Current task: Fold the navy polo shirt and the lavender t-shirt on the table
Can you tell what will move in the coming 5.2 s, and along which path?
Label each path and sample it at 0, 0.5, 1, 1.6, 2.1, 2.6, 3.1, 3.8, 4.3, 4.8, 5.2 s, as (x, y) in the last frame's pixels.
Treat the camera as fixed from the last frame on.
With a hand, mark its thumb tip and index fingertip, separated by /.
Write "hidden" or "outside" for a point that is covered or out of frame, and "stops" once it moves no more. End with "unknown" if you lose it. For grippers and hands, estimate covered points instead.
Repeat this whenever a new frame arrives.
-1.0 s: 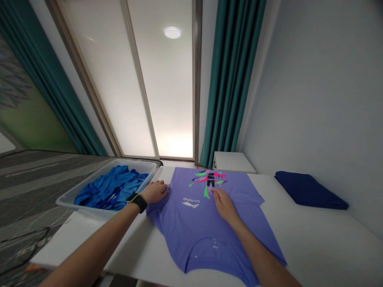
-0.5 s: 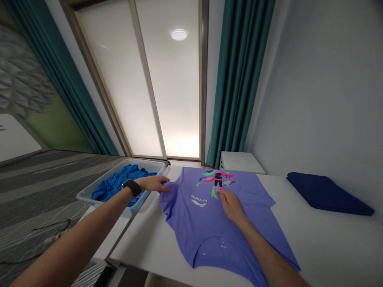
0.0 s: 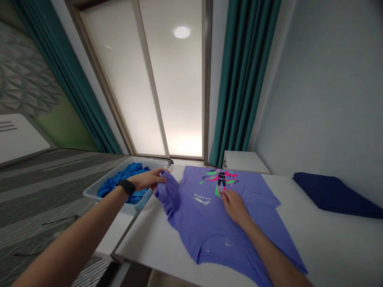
lavender t-shirt: (225, 210) (225, 210) (223, 210) (223, 211) (222, 211) (222, 213) (220, 213) (219, 215) stops
left hand: (169, 180)/(171, 173) (177, 178)/(177, 171) (166, 179)/(167, 175) (149, 214)/(157, 203) (145, 195)/(149, 195) (164, 219)/(168, 216) (173, 232)/(173, 232) (183, 238)/(181, 239) (172, 241)/(174, 241) (168, 251)/(179, 242) (174, 246)/(179, 241)
right hand: (223, 195)/(219, 194) (207, 214)/(201, 210) (203, 218)/(196, 214) (201, 221)/(195, 218) (203, 223)/(195, 218) (203, 223)/(195, 218) (187, 254)/(189, 246) (195, 241)/(196, 248) (193, 268)/(192, 258) (195, 284)/(180, 247) (198, 275)/(191, 254)

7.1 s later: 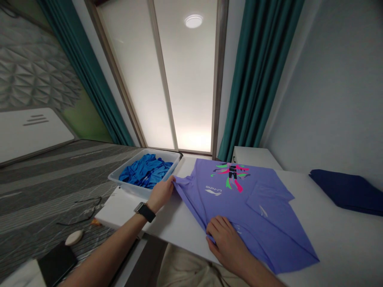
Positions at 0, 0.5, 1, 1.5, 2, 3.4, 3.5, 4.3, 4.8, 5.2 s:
left hand: (172, 183)/(175, 182) (169, 194)/(172, 194) (169, 196)/(173, 191) (170, 198)/(175, 190) (172, 201)/(178, 193) (174, 194)/(178, 188) (176, 191)/(179, 189) (192, 171)/(196, 173) (195, 170)/(196, 173) (198, 170)/(199, 170)
right hand: (211, 237)/(207, 237) (206, 249)/(207, 243) (194, 201)/(191, 204) (174, 181)/(168, 184) (177, 183)/(171, 185) (192, 191)/(189, 188) (192, 191)/(189, 189) (200, 169)/(196, 170) unknown

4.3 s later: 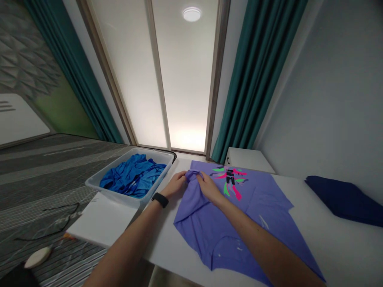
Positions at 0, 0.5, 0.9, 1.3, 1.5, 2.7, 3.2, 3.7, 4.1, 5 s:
left hand: (188, 177)/(192, 178) (191, 175)/(192, 178) (194, 175)/(195, 174) (186, 181)/(191, 174) (185, 181)/(191, 175) (191, 179)/(195, 173) (190, 178)/(192, 172) (178, 170)/(179, 167) (184, 175)/(187, 174) (188, 178)/(190, 176)

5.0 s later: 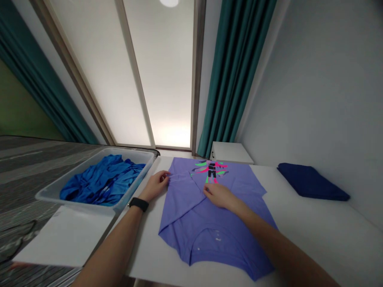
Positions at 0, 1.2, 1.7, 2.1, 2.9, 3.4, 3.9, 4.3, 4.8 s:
left hand: (169, 177)/(171, 176) (203, 201)/(201, 200) (204, 204)/(202, 206) (205, 216)/(209, 201) (157, 222)/(153, 227) (155, 232)/(156, 235) (166, 208)/(170, 206) (183, 200)/(183, 186) (172, 195)/(176, 182)
right hand: (205, 190)/(205, 193) (230, 190)/(224, 189) (226, 191)/(220, 191) (224, 196)/(215, 196) (215, 208)/(202, 206) (212, 210)/(201, 205) (211, 210)/(202, 206) (211, 211)/(202, 205) (190, 191)/(184, 180)

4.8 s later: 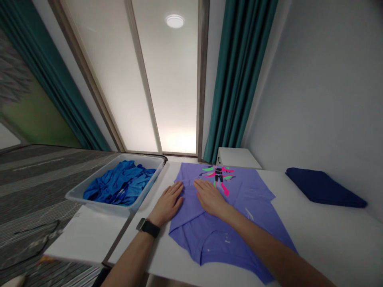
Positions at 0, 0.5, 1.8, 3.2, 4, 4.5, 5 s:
left hand: (182, 198)/(184, 186) (181, 198)/(183, 187) (173, 181)/(174, 182) (181, 187)/(181, 176) (164, 175)/(165, 170) (165, 177)/(169, 173) (172, 184)/(175, 183)
right hand: (198, 194)/(192, 184) (190, 190)/(195, 178) (188, 193)/(191, 181) (203, 183)/(205, 174) (174, 188)/(175, 176) (174, 187)/(173, 177) (197, 174)/(194, 175)

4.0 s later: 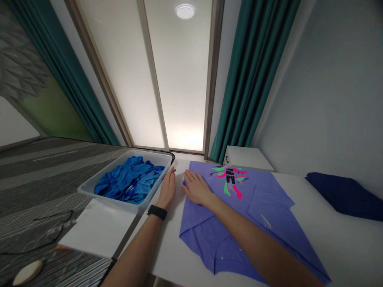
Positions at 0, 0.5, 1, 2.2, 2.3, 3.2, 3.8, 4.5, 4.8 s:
left hand: (173, 173)/(175, 167) (175, 175)/(178, 171) (181, 182)/(185, 181) (183, 180)/(183, 184) (183, 180)/(183, 184) (196, 188)/(198, 178) (203, 196)/(202, 182) (177, 174)/(178, 167) (173, 173)/(175, 167)
right hand: (184, 187)/(184, 174) (184, 185)/(183, 175) (207, 173)/(204, 174) (207, 176)/(203, 174) (207, 176)/(204, 174) (209, 175)/(206, 172) (205, 177)/(201, 170) (194, 183)/(194, 172) (182, 197)/(184, 182)

